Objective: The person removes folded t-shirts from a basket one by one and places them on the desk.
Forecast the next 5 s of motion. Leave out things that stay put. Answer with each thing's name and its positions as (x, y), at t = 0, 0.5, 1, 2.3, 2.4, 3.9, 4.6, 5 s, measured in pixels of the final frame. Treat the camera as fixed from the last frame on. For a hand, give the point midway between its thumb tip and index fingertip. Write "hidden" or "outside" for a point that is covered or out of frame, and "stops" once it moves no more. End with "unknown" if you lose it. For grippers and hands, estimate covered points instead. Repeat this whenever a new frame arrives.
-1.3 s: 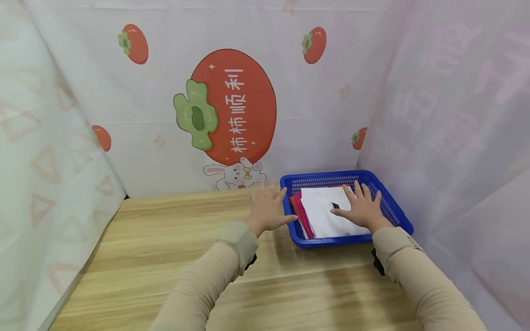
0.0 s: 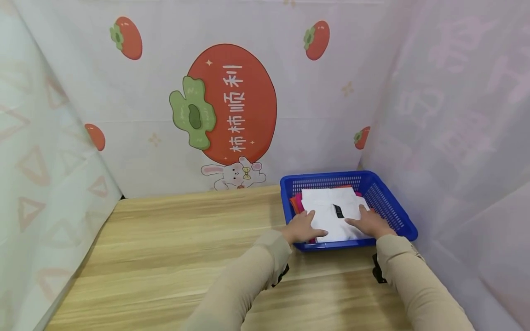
white folded t-shirt with black label: (335, 215) (335, 214) (336, 214) (337, 214) (338, 214) (332, 210) (313, 207) (295, 209)
right hand: (355, 214) (367, 217) (368, 219) (371, 215) (369, 217) (363, 208) (342, 203) (325, 205)

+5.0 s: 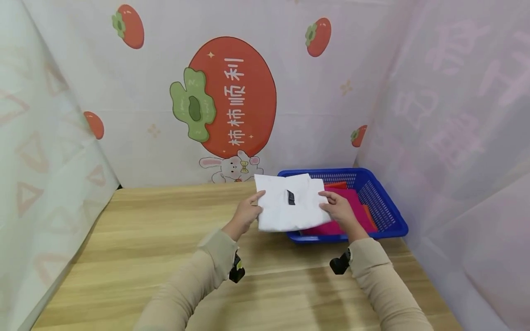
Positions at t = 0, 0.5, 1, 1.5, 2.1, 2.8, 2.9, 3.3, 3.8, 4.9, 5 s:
white folded t-shirt with black label: (291, 202) (272, 204) (255, 206) (242, 212) (229, 219) (231, 221) (232, 220) stops
left hand: (263, 201) (243, 203) (227, 207) (213, 212) (201, 220) (204, 223) (204, 222) (206, 218) (209, 219) (204, 217) (206, 216)
right hand: (321, 200) (300, 199) (282, 202) (268, 206) (255, 214) (256, 219) (257, 219) (260, 216) (265, 221) (259, 211) (260, 210)

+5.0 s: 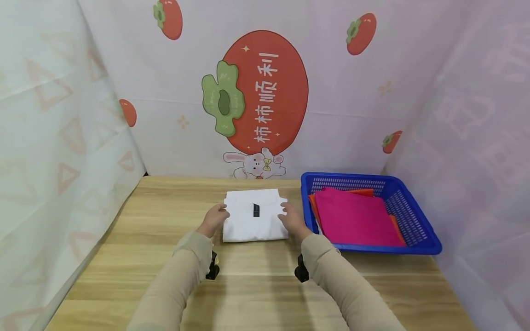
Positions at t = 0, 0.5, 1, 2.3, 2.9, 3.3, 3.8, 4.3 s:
left hand: (227, 211) (234, 209) (247, 206) (278, 209) (297, 213) (308, 216) (319, 222) (330, 227)
right hand: (279, 210) (284, 210) (290, 208) (328, 210) (346, 212) (360, 215) (377, 217) (388, 219)

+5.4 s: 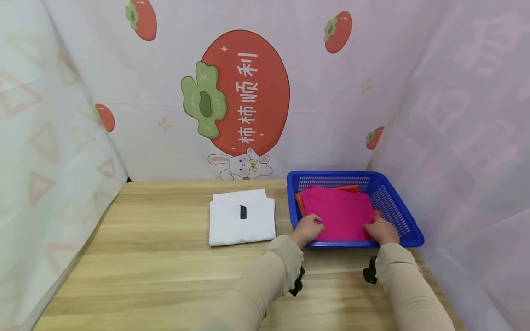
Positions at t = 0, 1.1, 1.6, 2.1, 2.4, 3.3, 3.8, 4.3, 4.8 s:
left hand: (324, 226) (328, 223) (331, 224) (326, 222) (325, 222) (329, 219) (324, 217) (321, 211) (310, 207)
right hand: (371, 224) (372, 226) (370, 224) (368, 223) (368, 223) (371, 220) (373, 216) (371, 208) (366, 204)

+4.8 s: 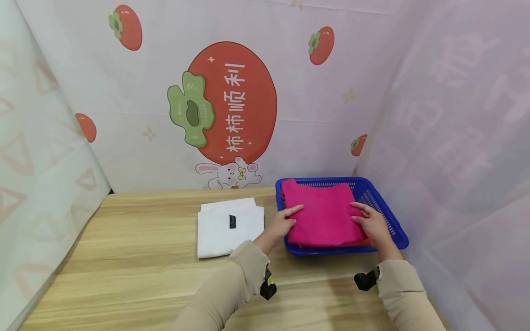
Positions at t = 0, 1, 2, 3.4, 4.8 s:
magenta folded t-shirt: (323, 214) (283, 221) (237, 229) (179, 227) (154, 235)
left hand: (300, 214) (257, 222) (208, 230) (150, 224) (119, 236)
right hand: (353, 210) (315, 218) (269, 227) (211, 226) (182, 237)

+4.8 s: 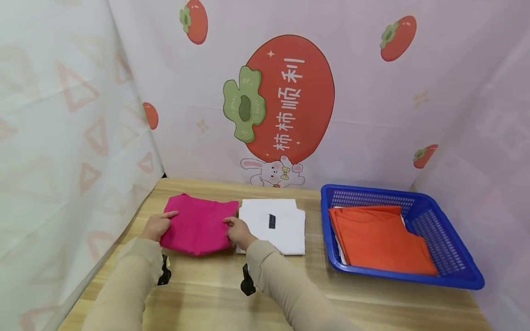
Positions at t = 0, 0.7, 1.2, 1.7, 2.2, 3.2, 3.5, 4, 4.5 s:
right hand: (224, 229) (227, 233) (225, 236) (230, 233) (246, 222) (294, 219) (303, 221) (317, 226) (339, 232)

